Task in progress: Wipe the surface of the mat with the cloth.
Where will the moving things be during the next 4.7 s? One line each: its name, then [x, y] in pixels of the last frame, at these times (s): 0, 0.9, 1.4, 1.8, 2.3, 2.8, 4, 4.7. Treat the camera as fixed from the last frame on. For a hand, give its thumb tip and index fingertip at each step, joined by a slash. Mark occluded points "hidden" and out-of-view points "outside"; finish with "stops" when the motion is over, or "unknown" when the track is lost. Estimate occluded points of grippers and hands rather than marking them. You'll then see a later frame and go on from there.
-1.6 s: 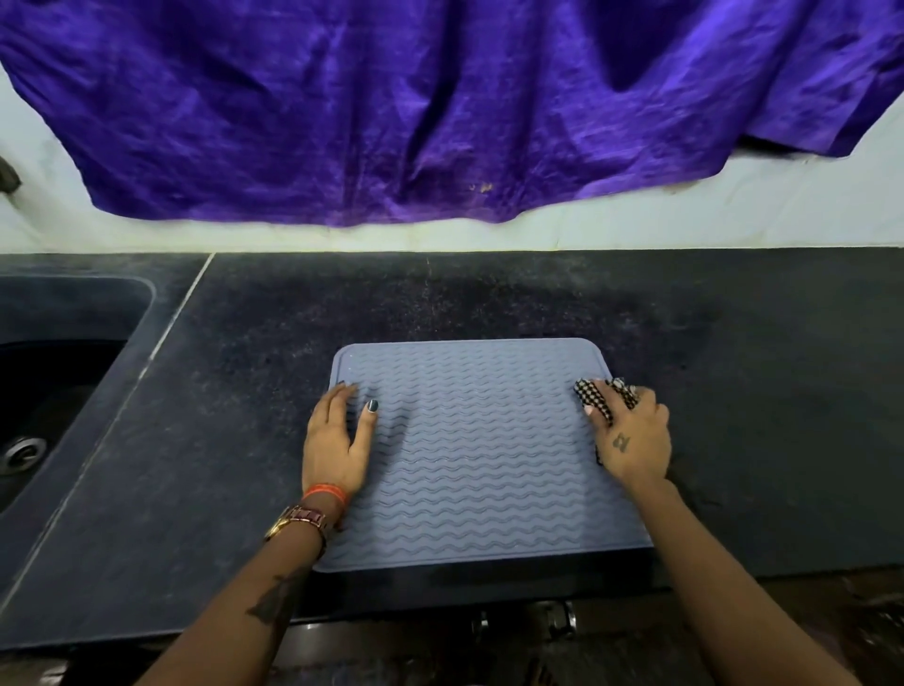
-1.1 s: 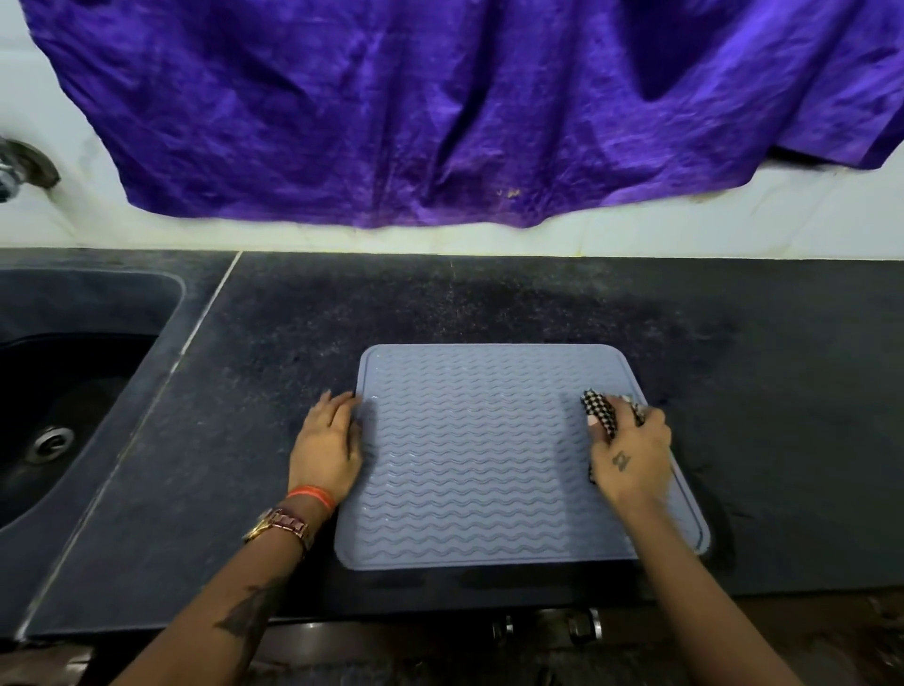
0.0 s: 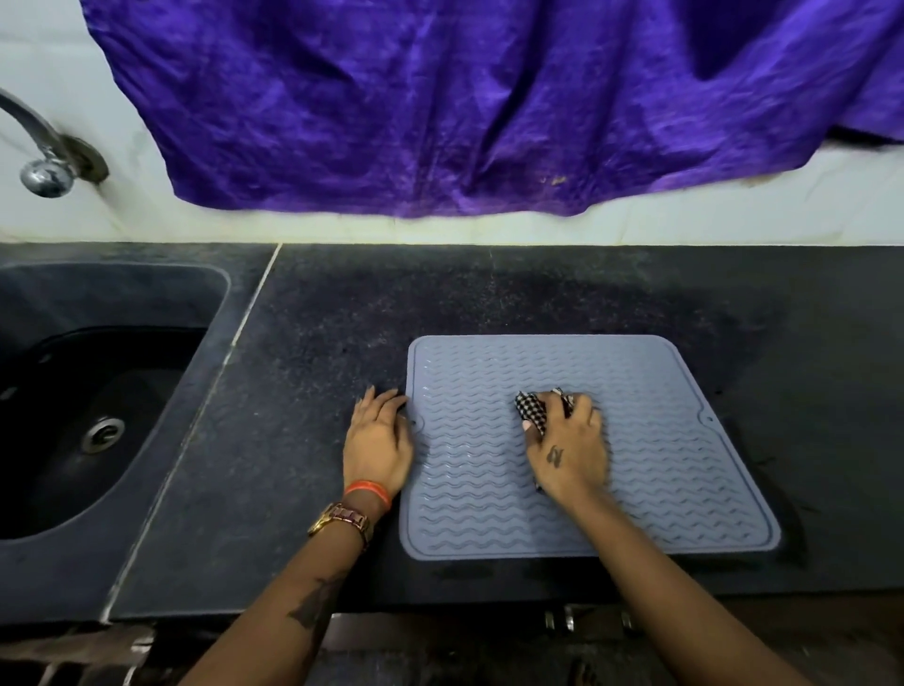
black and white checkered cloth: [540, 412] [427, 443] [416, 489] [458, 481] [558, 473] [624, 459] [755, 453] [712, 474]
left hand: [398, 415]/[402, 394] [393, 400]/[398, 391] [384, 400]/[393, 387] [419, 415]/[404, 396] [440, 424]/[419, 400] stops
right hand: [529, 416]/[552, 388] [417, 455]/[430, 425] [408, 509]/[416, 464] [457, 500]/[459, 460] [554, 486]/[557, 451] [619, 469]/[624, 436] [812, 421]/[742, 423] [703, 447]/[713, 441]

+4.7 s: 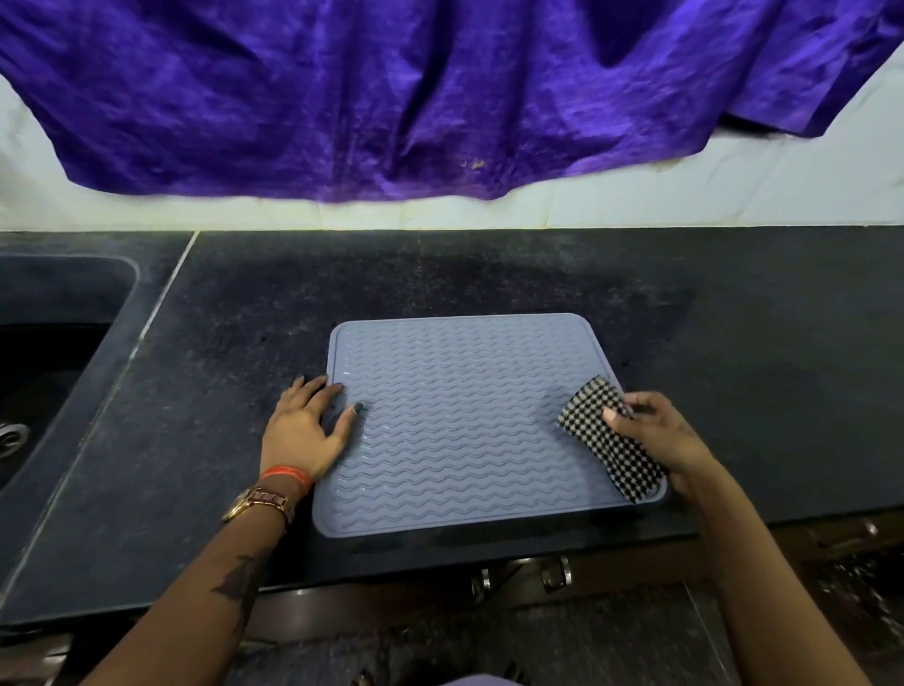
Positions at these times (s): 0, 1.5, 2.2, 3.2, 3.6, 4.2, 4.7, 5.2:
black and white checkered cloth: [610, 437] [520, 424] [402, 458] [352, 468] [359, 419] [349, 366] [363, 333] [417, 322]
left hand: [354, 408]/[338, 388] [355, 410]/[338, 387] [343, 407]/[337, 387] [309, 387]/[324, 375] [314, 386]/[325, 375] [323, 388]/[326, 374] stops
right hand: [601, 413]/[612, 407] [510, 438]/[536, 417] [397, 495]/[407, 454] [381, 474]/[342, 457] [386, 418]/[340, 403] [383, 368]/[334, 351] [397, 329]/[343, 310] [448, 333]/[416, 304]

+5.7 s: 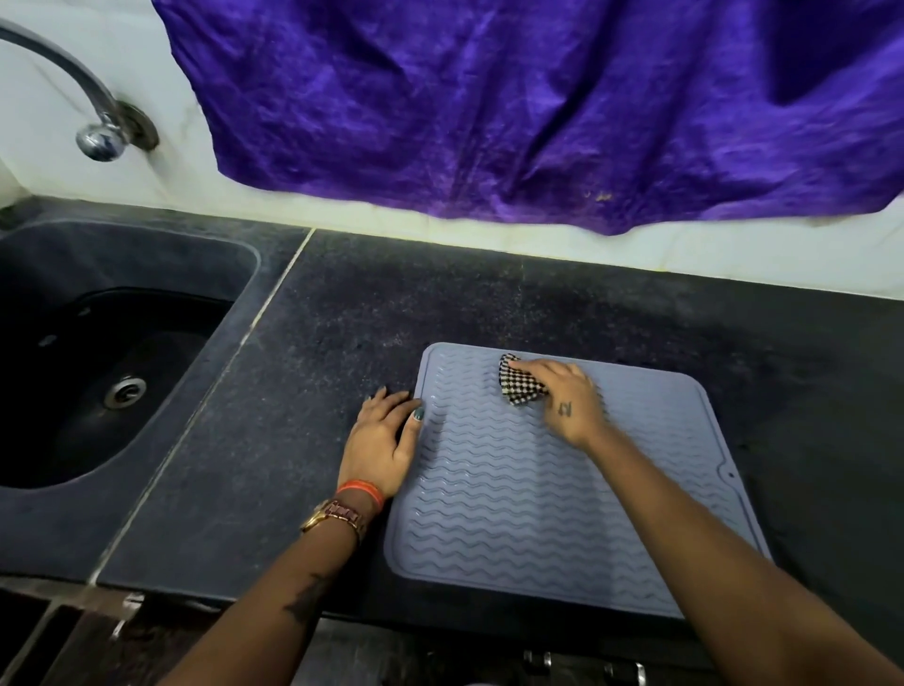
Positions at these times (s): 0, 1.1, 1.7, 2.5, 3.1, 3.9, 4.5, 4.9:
black and white checkered cloth: [521, 380] [516, 502] [541, 614] [571, 508] [574, 430] [592, 376] [635, 391] [630, 407]
left hand: [417, 413]/[417, 402] [423, 422]/[418, 405] [429, 430]/[417, 405] [429, 432]/[432, 394] [460, 435]/[454, 405] [466, 434]/[458, 408] [458, 433]/[457, 406] [457, 433]/[456, 406]
right hand: [548, 396]/[514, 359] [557, 523]/[507, 476] [584, 602]/[535, 582] [603, 530]/[569, 488] [610, 443]/[573, 403] [631, 394]/[587, 355] [661, 415]/[631, 375] [637, 431]/[620, 390]

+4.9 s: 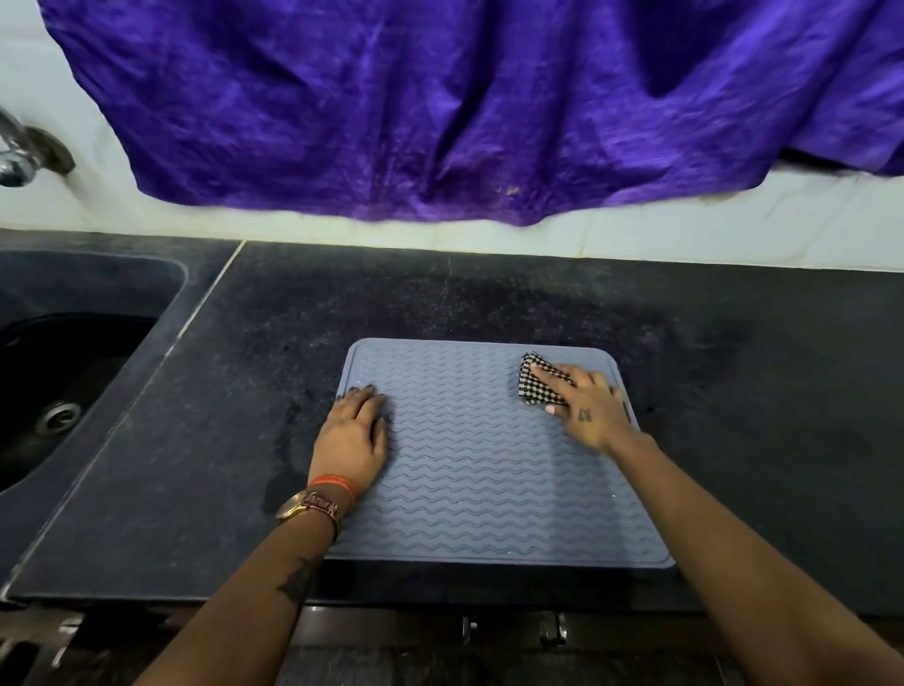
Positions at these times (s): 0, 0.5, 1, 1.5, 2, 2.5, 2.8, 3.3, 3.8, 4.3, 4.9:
black and white checkered cloth: [544, 382] [539, 415] [535, 477] [535, 527] [577, 556] [607, 513] [607, 491] [596, 434] [587, 386] [570, 363] [569, 351]
right hand: [551, 403]/[534, 367] [574, 430]/[530, 390] [567, 506]/[521, 463] [593, 551]/[527, 512] [629, 595]/[570, 545] [660, 545]/[608, 500] [658, 518]/[610, 474] [634, 457]/[595, 421] [623, 404]/[588, 369] [592, 381]/[571, 349] [584, 364]/[579, 338]

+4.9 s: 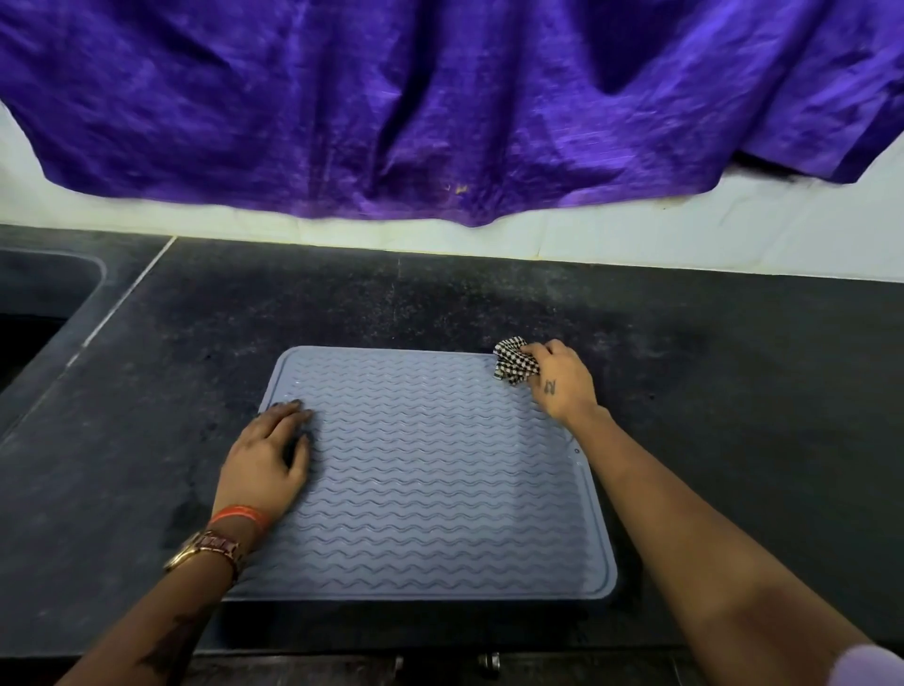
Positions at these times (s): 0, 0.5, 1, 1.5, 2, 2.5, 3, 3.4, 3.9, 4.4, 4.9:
black and white checkered cloth: [516, 361] [531, 353] [491, 364] [452, 358] [390, 359] [339, 343] [291, 356] [270, 375] [278, 415] [274, 440] [254, 514]
left hand: [307, 441]/[310, 417] [306, 441]/[308, 418] [304, 440]/[307, 414] [261, 432]/[269, 410] [251, 436]/[264, 411] [253, 433]/[264, 403] [252, 429]/[262, 396] [239, 431]/[249, 393] [232, 415]/[241, 391] [232, 418]/[242, 393] [234, 419]/[246, 397]
right hand: [531, 375]/[527, 347] [535, 370]/[551, 358] [490, 389]/[506, 353] [447, 374]/[463, 336] [381, 387]/[395, 342] [333, 364]/[353, 326] [303, 388]/[295, 339] [283, 403]/[277, 357] [297, 443]/[274, 399] [301, 460]/[266, 421] [287, 543]/[242, 517]

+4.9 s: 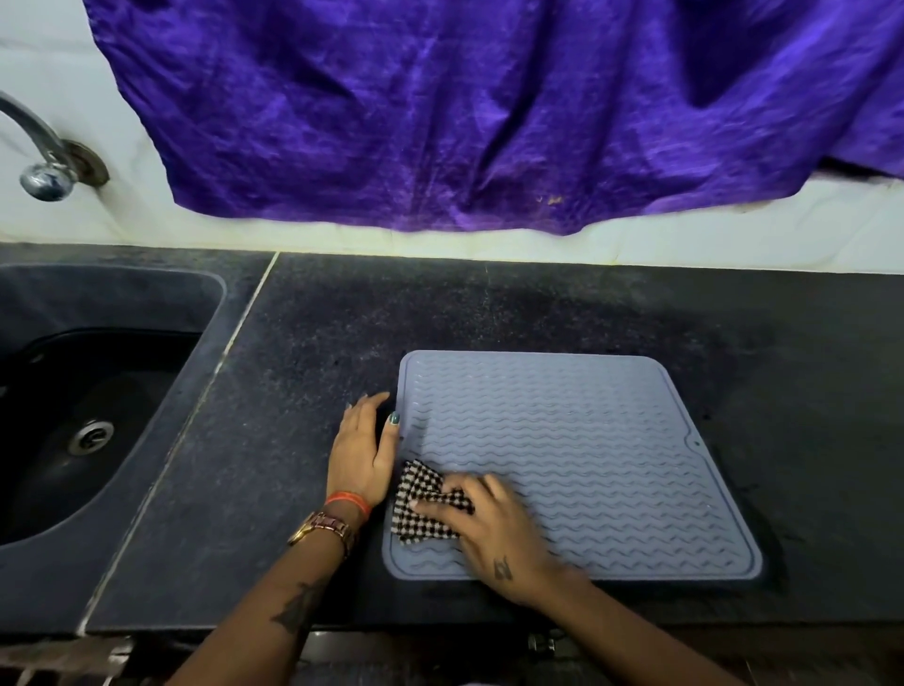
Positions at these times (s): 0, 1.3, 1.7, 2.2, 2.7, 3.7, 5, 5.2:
black and white checkered cloth: [427, 502] [533, 504] [521, 457] [521, 394] [512, 364] [562, 403] [614, 556] [639, 543]
left hand: [393, 416]/[388, 398] [431, 441]/[413, 415] [451, 425]/[428, 398] [466, 428]/[447, 397] stops
right hand: [460, 528]/[416, 505] [570, 526]/[535, 482] [553, 471]/[521, 440] [555, 404]/[521, 379] [547, 375]/[510, 338] [599, 423]/[566, 384] [668, 587]/[614, 537] [693, 575]/[639, 522]

